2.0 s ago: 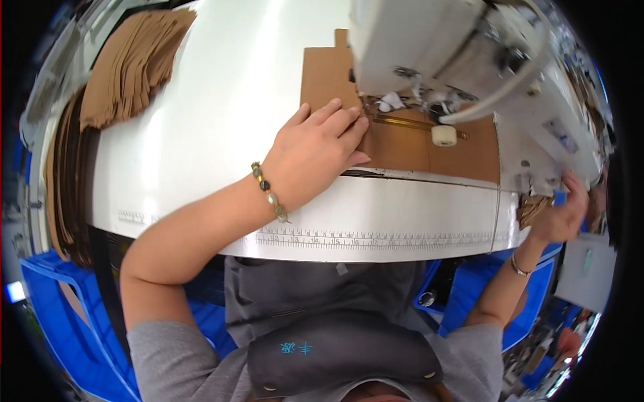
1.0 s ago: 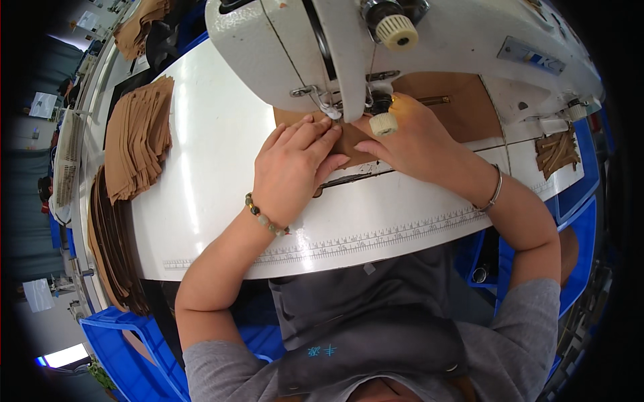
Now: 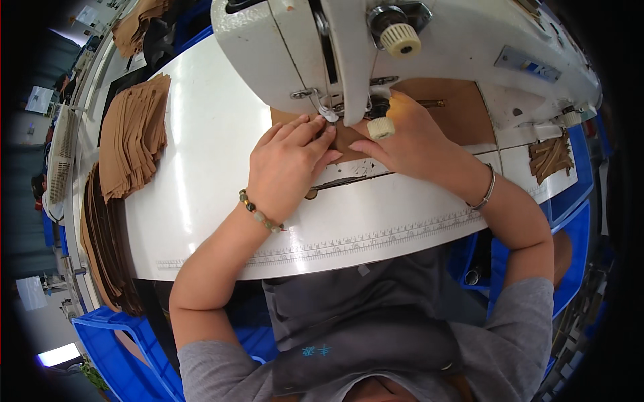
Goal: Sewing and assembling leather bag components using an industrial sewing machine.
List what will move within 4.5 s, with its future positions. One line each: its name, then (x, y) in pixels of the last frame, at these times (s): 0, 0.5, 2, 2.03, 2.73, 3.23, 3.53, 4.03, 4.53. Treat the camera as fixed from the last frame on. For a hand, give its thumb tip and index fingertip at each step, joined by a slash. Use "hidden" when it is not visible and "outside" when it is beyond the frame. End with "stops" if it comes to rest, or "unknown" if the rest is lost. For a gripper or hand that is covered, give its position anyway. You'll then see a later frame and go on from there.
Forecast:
brown leather panel with zipper: (445, 116) (361, 207) (377, 207) (377, 208) (381, 189) (377, 196) (376, 194) (390, 189) (408, 174)
left hand: (334, 154)/(329, 131) (329, 165)/(324, 130) (347, 193)/(334, 140) (346, 193)/(334, 141) (331, 178)/(330, 142) (322, 250)/(321, 240) (341, 260)/(345, 249) (361, 262)/(363, 241) (366, 253)/(361, 249)
right hand: (356, 149)/(362, 129) (357, 174)/(365, 152) (363, 188)/(359, 138) (363, 188)/(358, 138) (374, 278)/(361, 237) (398, 278)/(373, 247) (400, 277)/(373, 246) (473, 203)/(460, 155) (450, 213)/(453, 179)

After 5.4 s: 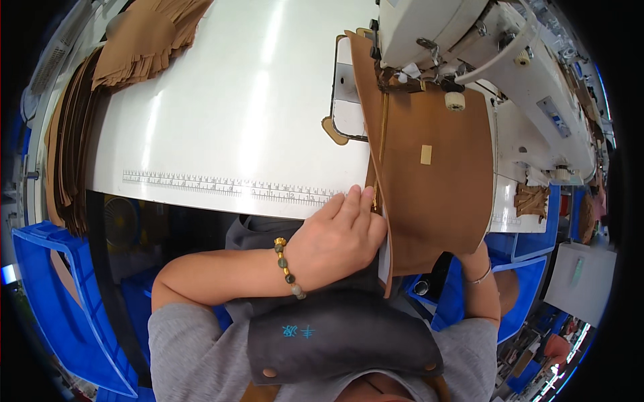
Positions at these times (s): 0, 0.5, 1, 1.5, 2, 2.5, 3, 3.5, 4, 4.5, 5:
brown leather panel with zipper: (418, 161) (394, 168) (396, 163) (394, 147) (398, 138) (397, 132) (387, 142) (387, 131) (383, 148) (380, 151) (386, 132)
left hand: (366, 228)/(363, 218) (343, 248)/(360, 223) (306, 214)/(324, 203) (349, 208)/(359, 152) (353, 213)/(373, 144) (357, 206)/(373, 141) (365, 163)/(373, 103) (366, 147)/(371, 96) (354, 150)/(360, 106) (359, 171)/(373, 118) (366, 148)/(373, 101)
right hand: (428, 206)/(433, 178) (439, 220)/(440, 200) (363, 245)/(368, 210) (378, 217)/(386, 176) (376, 212)/(384, 155) (378, 205)/(385, 148) (377, 162)/(386, 115) (379, 150)/(389, 110) (379, 166)/(390, 124) (376, 175)/(386, 129) (381, 152)/(387, 112)

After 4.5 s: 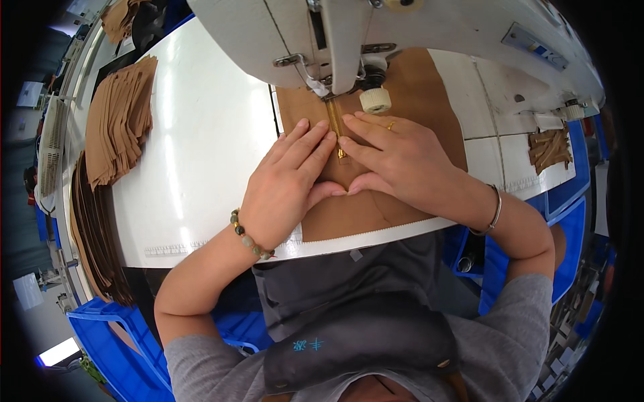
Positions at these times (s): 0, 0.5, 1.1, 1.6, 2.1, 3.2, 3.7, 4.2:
brown leather panel with zipper: (350, 164) (351, 139) (350, 131) (348, 125) (358, 127) (343, 130) (343, 128) (357, 130)
left hand: (337, 190)/(330, 132) (336, 164)/(326, 113) (335, 152)/(324, 112) (333, 146)/(323, 107) (334, 164)/(325, 115) (336, 156)/(323, 108) (334, 153)/(321, 107) (332, 152)/(322, 111)
right hand: (356, 189)/(347, 138) (353, 162)/(345, 118) (352, 150)/(346, 114) (351, 143)/(342, 107) (360, 126)/(354, 106) (348, 147)/(344, 111) (347, 145)/(344, 108) (376, 152)/(372, 128)

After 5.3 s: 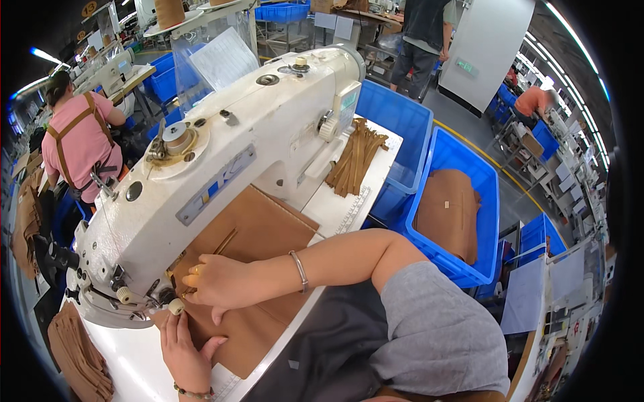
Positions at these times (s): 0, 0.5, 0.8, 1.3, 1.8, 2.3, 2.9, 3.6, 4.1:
brown leather panel with zipper: (247, 246) (222, 302) (219, 303) (216, 300) (213, 297) (228, 292) (227, 291) (225, 267) (225, 270)
left hand: (228, 339)/(180, 311) (230, 335)/(187, 309) (232, 334)/(190, 307) (228, 330)/(187, 304) (225, 328)/(185, 302) (224, 327)/(183, 301) (225, 327)/(182, 300) (210, 323)/(182, 302) (217, 335)/(189, 308)
right hand: (222, 321)/(197, 296) (234, 323)/(198, 291) (233, 321)/(195, 290) (227, 316)/(200, 285) (226, 314)/(204, 284) (183, 251)/(191, 243) (206, 273)/(220, 254) (144, 385)/(116, 300) (189, 391)/(159, 377)

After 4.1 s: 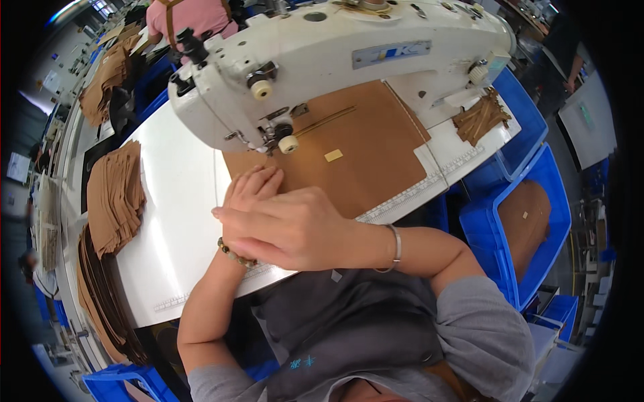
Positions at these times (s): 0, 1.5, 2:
brown leather panel with zipper: (332, 149) (346, 224) (342, 224)
thread snips: hidden (488, 232) (308, 191)
left hand: (289, 207)/(276, 170) (349, 309)/(326, 264) (327, 269)/(304, 241)
right hand: (240, 244)/(222, 213) (484, 238)/(475, 243) (325, 182)/(303, 175)

